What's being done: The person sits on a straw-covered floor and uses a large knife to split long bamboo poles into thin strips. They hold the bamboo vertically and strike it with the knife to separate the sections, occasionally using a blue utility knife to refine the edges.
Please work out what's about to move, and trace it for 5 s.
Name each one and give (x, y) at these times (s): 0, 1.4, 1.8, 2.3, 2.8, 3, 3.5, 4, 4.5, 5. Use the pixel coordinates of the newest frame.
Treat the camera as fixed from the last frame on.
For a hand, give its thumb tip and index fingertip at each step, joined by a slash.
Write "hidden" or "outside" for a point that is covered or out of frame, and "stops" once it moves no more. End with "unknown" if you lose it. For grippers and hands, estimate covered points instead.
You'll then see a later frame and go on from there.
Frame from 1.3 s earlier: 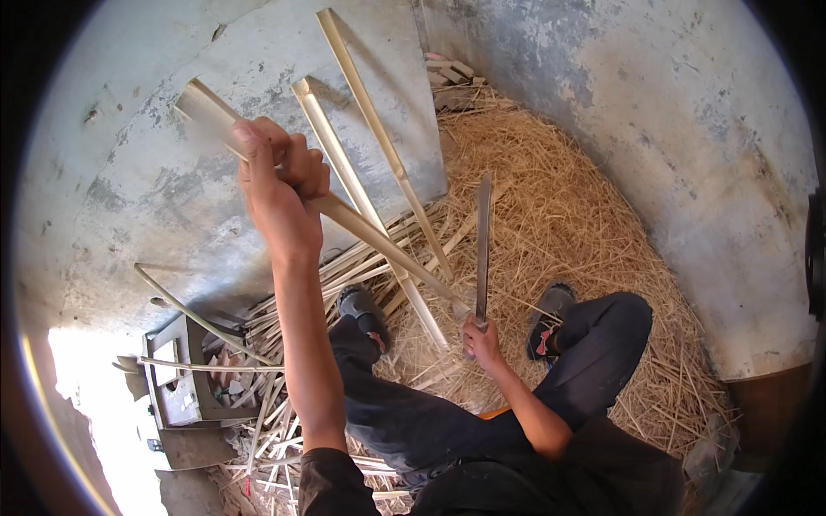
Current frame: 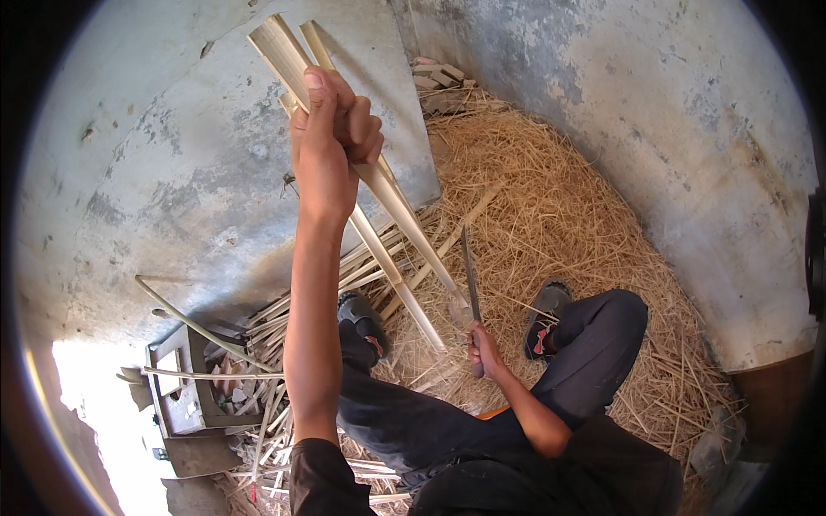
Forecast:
large machete knife: (472, 294) (474, 297) (493, 286) (481, 281) (483, 262) (469, 286) (467, 288) (473, 309) (486, 263) (475, 259)
long split bamboo strip: (387, 196) (379, 183) (421, 154) (410, 169) (420, 166) (417, 172) (413, 178) (402, 186) (373, 197) (387, 196)
left hand: (305, 72)/(338, 121) (313, 77)/(352, 122) (393, 56)/(397, 60) (375, 47)/(388, 57) (386, 48)/(402, 61) (373, 56)/(395, 66) (366, 63)/(391, 77) (341, 79)/(368, 92) (301, 96)/(326, 107) (322, 89)/(347, 104)
right hand: (474, 324)/(471, 339) (470, 335)/(472, 350) (484, 331)/(488, 344) (485, 316)/(482, 333) (490, 299)/(480, 323) (481, 307)/(477, 332) (479, 316)/(475, 339) (481, 325)/(480, 347) (467, 321)/(473, 330) (464, 321)/(468, 324)

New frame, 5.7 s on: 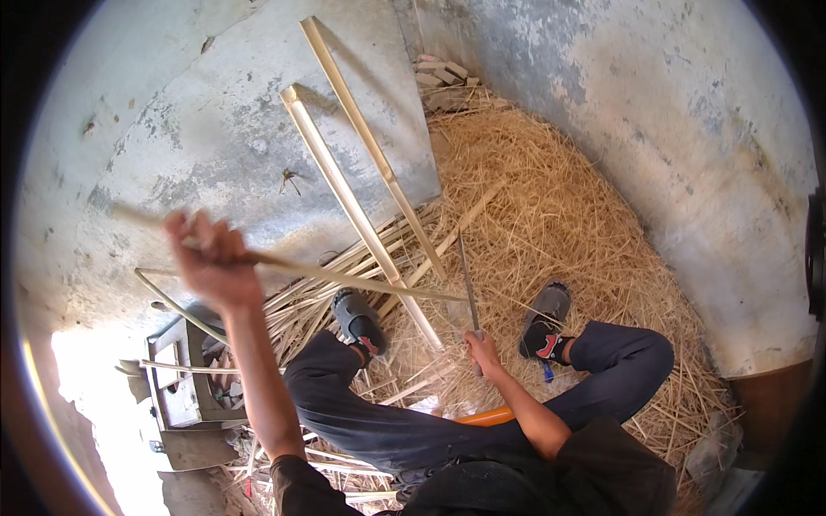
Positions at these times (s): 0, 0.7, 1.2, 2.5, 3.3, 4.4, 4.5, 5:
large machete knife: (470, 297) (534, 229) (572, 219) (460, 222) (487, 227) (610, 214) (611, 218) (611, 237)
long split bamboo strip: (310, 271) (391, 348) (416, 340) (476, 305) (474, 315) (278, 164) (334, 142) (431, 183)
left hand: (171, 227)/(185, 213) (192, 477)/(191, 465) (271, 431)/(279, 444) (460, 355)/(456, 359) (464, 371)/(478, 380) (207, 70)/(312, 51) (345, 103)/(409, 106) (472, 183)/(484, 159)
right hand: (464, 332)/(465, 344) (497, 266)/(482, 260) (522, 257)/(511, 250) (526, 290)/(525, 277) (503, 300)/(506, 303) (576, 289)/(568, 297) (576, 296)/(569, 305) (579, 305)/(568, 315)

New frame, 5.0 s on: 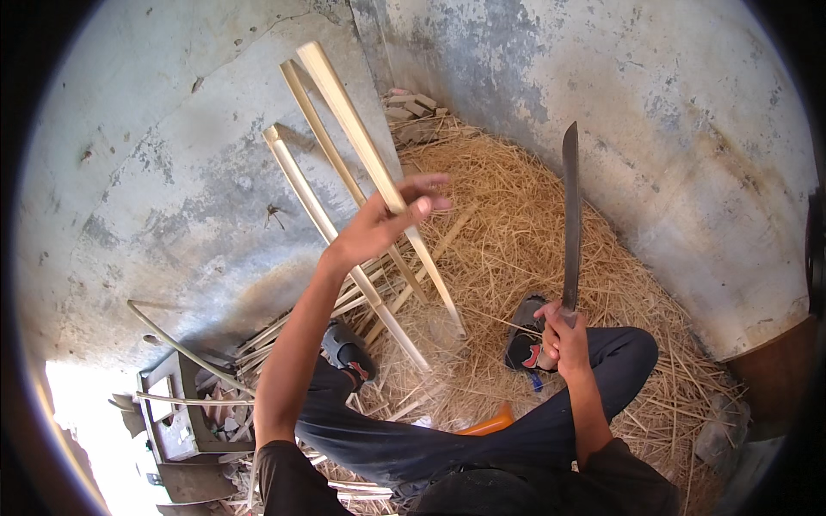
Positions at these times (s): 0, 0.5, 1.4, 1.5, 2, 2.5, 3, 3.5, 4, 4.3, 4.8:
large machete knife: (572, 239) (525, 251) (434, 213) (430, 213) (448, 200) (440, 229) (496, 186) (457, 221) (440, 220) (434, 204) (480, 182)
long split bamboo strip: (398, 206) (409, 203) (397, 201) (400, 201) (402, 204) (406, 202) (415, 203) (420, 204) (412, 202) stops
left hand: (432, 202)/(443, 181) (369, 5)/(422, 23) (329, 3)/(335, 54) (338, 0)/(343, 51) (337, 2)/(344, 48) outside/(387, 21) (380, 0)/(401, 5) outside/(413, 8) outside/(391, 14) stops
right hand: (550, 306)/(541, 317) (536, 305)/(506, 321) (456, 264)/(430, 294) (457, 263)/(432, 293) (468, 253)/(439, 289) (441, 298)/(442, 309) (503, 260)/(465, 292) (472, 264)/(446, 299) (459, 266)/(440, 303) (452, 245)/(432, 280) (489, 254)/(457, 286)

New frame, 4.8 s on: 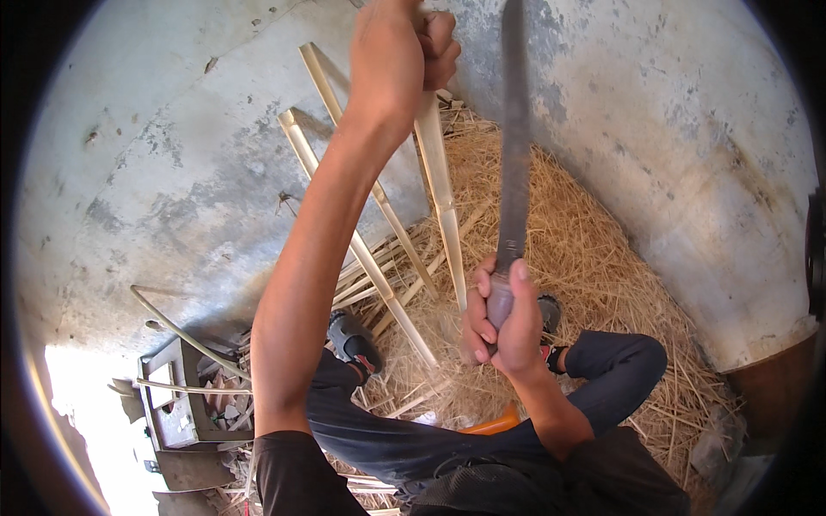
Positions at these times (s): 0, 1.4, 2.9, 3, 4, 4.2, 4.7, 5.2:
large machete knife: (514, 181) (459, 200) (465, 212) (498, 199) (547, 196) (478, 234) (479, 219) (519, 201)
long split bamboo strip: (444, 200) (442, 199) (427, 199) (432, 202) (436, 205) (434, 205) (423, 210) (425, 211)
left hand: outside outside outside/(400, 19) outside/(405, 17) outside/(412, 28) outside/(409, 20) outside/(387, 26) outside/(391, 26)
right hand: (520, 256)/(483, 286) (477, 246)/(457, 286) (495, 278)/(471, 316) (518, 269)/(484, 304) (538, 268)/(496, 296) (503, 266)/(477, 308) (499, 275)/(469, 307) (533, 262)/(492, 296)

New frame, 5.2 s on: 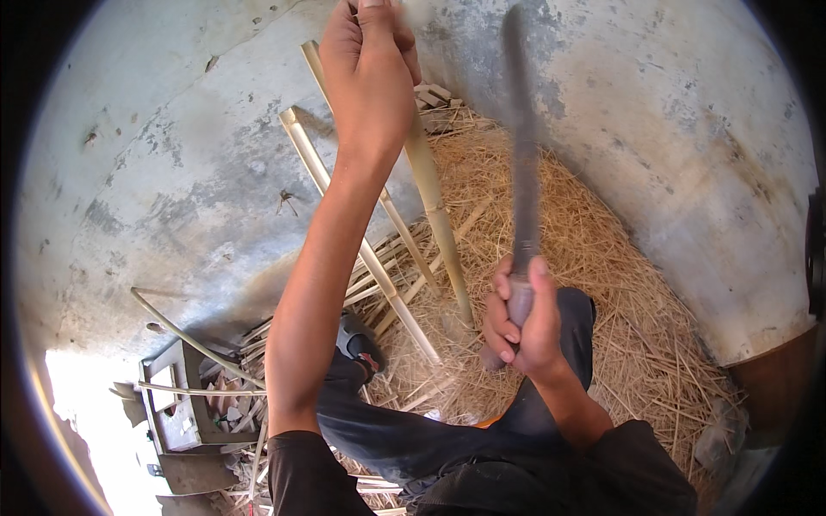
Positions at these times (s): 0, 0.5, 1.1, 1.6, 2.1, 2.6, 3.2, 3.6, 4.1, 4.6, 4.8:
large machete knife: (525, 193) (525, 190) (479, 213) (452, 214) (498, 211) (537, 188) (457, 223) (466, 225) (460, 218) (464, 211) (465, 183)
long split bamboo strip: (434, 204) (434, 201) (446, 206) (437, 207) (436, 210) (441, 208) (441, 210) (452, 205) (450, 200) stops
left hand: outside/(399, 20) outside/(399, 22) outside/(415, 20) outside/(390, 23) outside/(388, 19) outside/(402, 23) outside/(415, 19) outside/(420, 14) outside/(423, 19) outside/(434, 17) outside/(426, 20)
right hand: (540, 254)/(500, 289) (543, 257)/(503, 297) (496, 262)/(471, 295) (449, 285)/(454, 308) (473, 309)/(478, 314) (494, 291)/(504, 312) (448, 313)/(454, 312) (449, 308)/(459, 308) (447, 301)/(456, 299) (446, 272)/(464, 279) (443, 247)/(458, 263)

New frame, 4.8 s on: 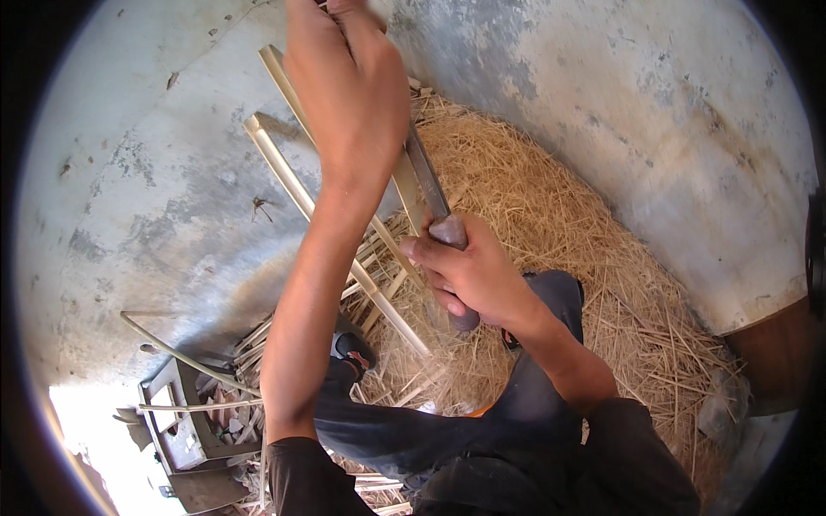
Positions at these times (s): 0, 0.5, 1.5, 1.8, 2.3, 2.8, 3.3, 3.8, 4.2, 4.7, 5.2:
large machete knife: (426, 174) (428, 210) (427, 201) (487, 163) (403, 194) (404, 179) (409, 202) (420, 223) (406, 201) (458, 323) (461, 266)
long split bamboo strip: (408, 193) (404, 202) (409, 193) (402, 199) (391, 191) (392, 184) (391, 196) (397, 200) (391, 198) (378, 198) (381, 194)
left hand: outside/(363, 13) outside/(357, 5) outside/(352, 12) outside/(352, 11) outside/(333, 19) outside/(339, 14) outside/(340, 18) outside/(331, 26) outside/(327, 30) (268, 11)/(291, 29) (264, 8)/(281, 37)
right hand: (409, 242)/(426, 257) (430, 287)/(447, 296) (412, 284)/(428, 286) (426, 273)/(442, 275) (407, 279)/(422, 286) (404, 254)/(417, 262) (418, 280)/(432, 286) (413, 281)/(430, 289) (410, 278)/(425, 292) (448, 341)/(452, 348) (477, 293)/(458, 317)

